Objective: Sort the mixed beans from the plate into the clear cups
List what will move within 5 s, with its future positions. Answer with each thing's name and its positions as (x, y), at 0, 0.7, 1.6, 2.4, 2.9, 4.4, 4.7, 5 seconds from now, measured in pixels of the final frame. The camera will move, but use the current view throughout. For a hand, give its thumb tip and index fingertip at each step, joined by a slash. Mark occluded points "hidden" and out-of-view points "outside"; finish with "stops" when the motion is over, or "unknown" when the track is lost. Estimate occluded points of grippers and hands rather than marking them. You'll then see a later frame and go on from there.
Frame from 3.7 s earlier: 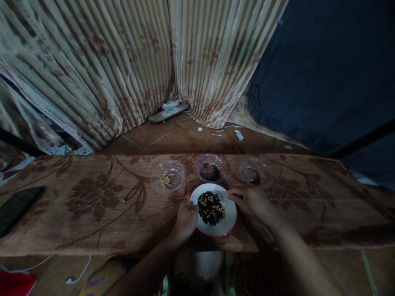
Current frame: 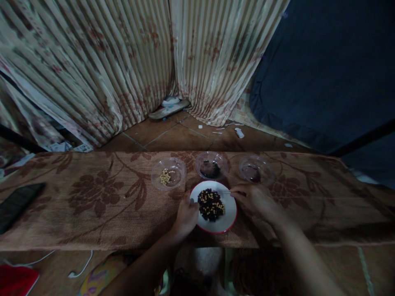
thin metal tweezers: (230, 192) (228, 173) (225, 191) stops
right hand: (232, 193)/(229, 194) (230, 175)/(227, 174) (224, 193)/(223, 196) (223, 193)/(220, 195) (223, 192)/(222, 195) stops

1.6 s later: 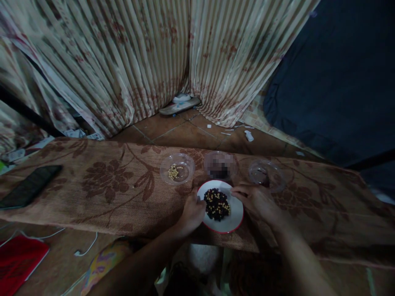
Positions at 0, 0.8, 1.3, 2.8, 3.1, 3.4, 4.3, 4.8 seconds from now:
thin metal tweezers: (233, 192) (232, 191) (232, 191) (232, 192) (232, 192) (232, 192) (287, 178) (240, 190)
right hand: (232, 194)/(230, 197) (231, 194)/(228, 195) (232, 192)/(229, 195) (233, 193)/(230, 195) (232, 193)/(230, 195) (233, 193)/(231, 196) (288, 179)/(285, 178) (244, 192)/(238, 191)

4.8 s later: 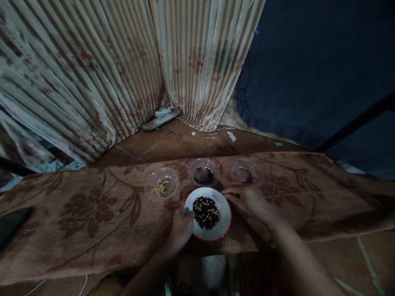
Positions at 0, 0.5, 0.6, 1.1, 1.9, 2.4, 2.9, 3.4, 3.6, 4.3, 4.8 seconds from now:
thin metal tweezers: (223, 194) (221, 197) (220, 197) (221, 197) (263, 174) (223, 196) (224, 199) (225, 198) (227, 193) (260, 176) (224, 197)
right hand: (226, 195)/(222, 195) (222, 198)/(220, 201) (222, 198)/(220, 201) (221, 198)/(221, 202) (267, 175)/(265, 175) (225, 199)/(222, 201) (226, 200)/(223, 203) (227, 199)/(224, 200) (230, 195)/(227, 197) (258, 178)/(257, 177) (225, 198)/(222, 200)

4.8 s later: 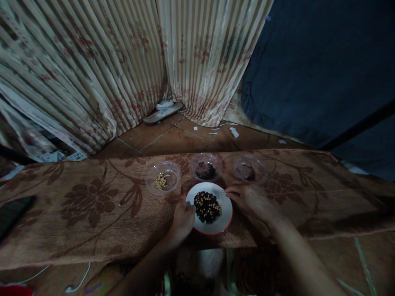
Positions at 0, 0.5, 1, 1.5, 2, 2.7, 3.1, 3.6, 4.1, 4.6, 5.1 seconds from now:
thin metal tweezers: (226, 192) (224, 193) (226, 191) (271, 173) (230, 192) stops
right hand: (227, 193)/(224, 195) (226, 194)/(223, 195) (228, 192)/(225, 195) (270, 174)/(268, 172) (234, 193)/(229, 193) (231, 196)/(227, 199) stops

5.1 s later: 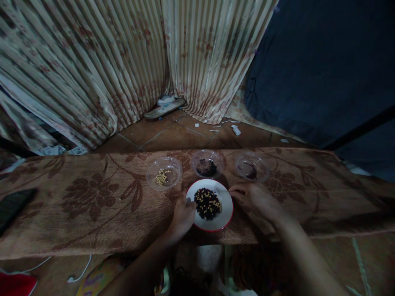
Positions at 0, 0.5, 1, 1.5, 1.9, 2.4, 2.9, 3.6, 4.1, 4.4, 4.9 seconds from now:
thin metal tweezers: (229, 192) (268, 174) (241, 183) (230, 193) (229, 193) (228, 193) (236, 186) (251, 172) (227, 190) stops
right hand: (231, 193)/(228, 196) (265, 176)/(263, 176) (245, 185)/(241, 182) (232, 195)/(229, 197) (231, 194)/(228, 197) (230, 193)/(227, 196) (240, 188)/(236, 188) (252, 175)/(249, 173) (229, 191)/(225, 193) stops

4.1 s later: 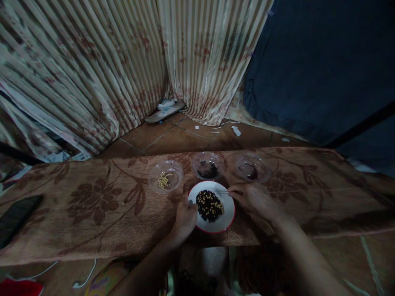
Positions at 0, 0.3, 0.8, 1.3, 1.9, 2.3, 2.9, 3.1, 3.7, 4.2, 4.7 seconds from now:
thin metal tweezers: (228, 192) (226, 192) (227, 191) (228, 192) (226, 192) (227, 193) (228, 192) (238, 184) (267, 169) (230, 192) (228, 193)
right hand: (230, 192)/(227, 194) (226, 193)/(224, 196) (229, 192)/(226, 194) (230, 193)/(228, 195) (228, 194)/(225, 194) (228, 194)/(227, 196) (229, 193)/(227, 196) (242, 186)/(238, 187) (269, 170)/(267, 167) (232, 194)/(228, 196) (231, 194)/(228, 196)

